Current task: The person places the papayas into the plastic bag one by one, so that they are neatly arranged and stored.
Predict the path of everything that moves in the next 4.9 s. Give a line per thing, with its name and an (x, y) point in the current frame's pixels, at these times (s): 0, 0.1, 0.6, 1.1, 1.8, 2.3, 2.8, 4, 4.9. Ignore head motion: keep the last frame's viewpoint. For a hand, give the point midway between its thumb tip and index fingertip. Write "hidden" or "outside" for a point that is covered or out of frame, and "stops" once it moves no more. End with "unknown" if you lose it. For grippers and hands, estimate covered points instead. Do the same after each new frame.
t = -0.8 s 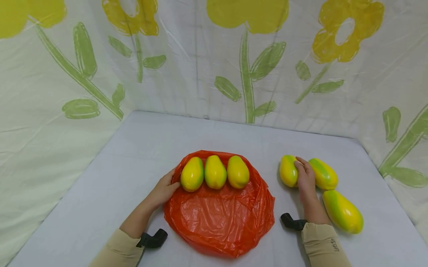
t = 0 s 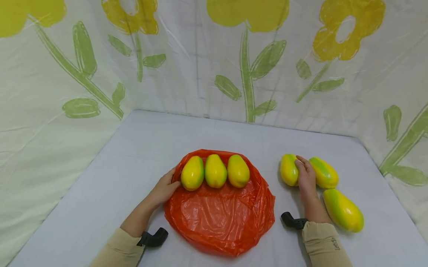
yellow-green papaya: (290, 170) (290, 170) (289, 164) (263, 164) (212, 185) (188, 209) (186, 215) (186, 213) (189, 212)
right hand: (296, 157) (297, 157) (297, 153) (272, 150) (220, 168) (193, 190) (189, 196) stops

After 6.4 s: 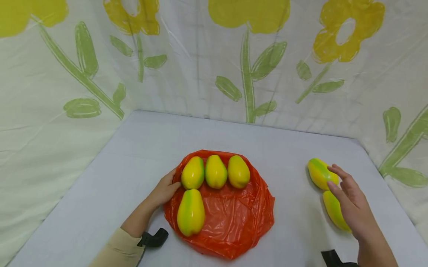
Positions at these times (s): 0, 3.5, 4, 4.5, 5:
yellow-green papaya: (336, 211) hidden (348, 206) (323, 197) (294, 192)

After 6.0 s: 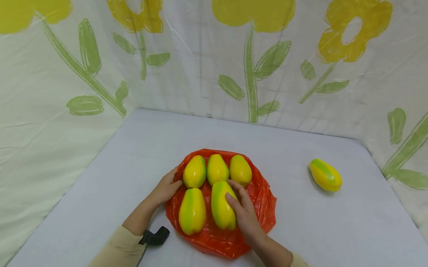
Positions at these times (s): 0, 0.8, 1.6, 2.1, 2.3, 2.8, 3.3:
yellow-green papaya: (224, 205) (217, 213) stops
right hand: (225, 186) (216, 193) (215, 194) (218, 193) (227, 187) (274, 157) (327, 143)

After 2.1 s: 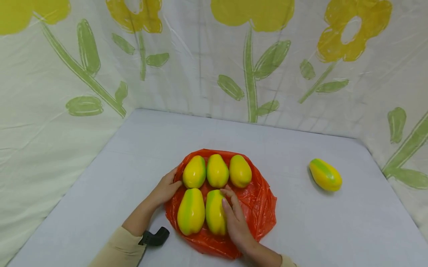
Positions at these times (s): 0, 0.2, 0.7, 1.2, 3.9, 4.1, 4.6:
yellow-green papaya: (326, 174) (326, 174) (326, 174) (326, 174) (322, 176) (318, 176) (309, 176)
right hand: (218, 193) (227, 187) (274, 157) (327, 142) (321, 160) (318, 160) (310, 159)

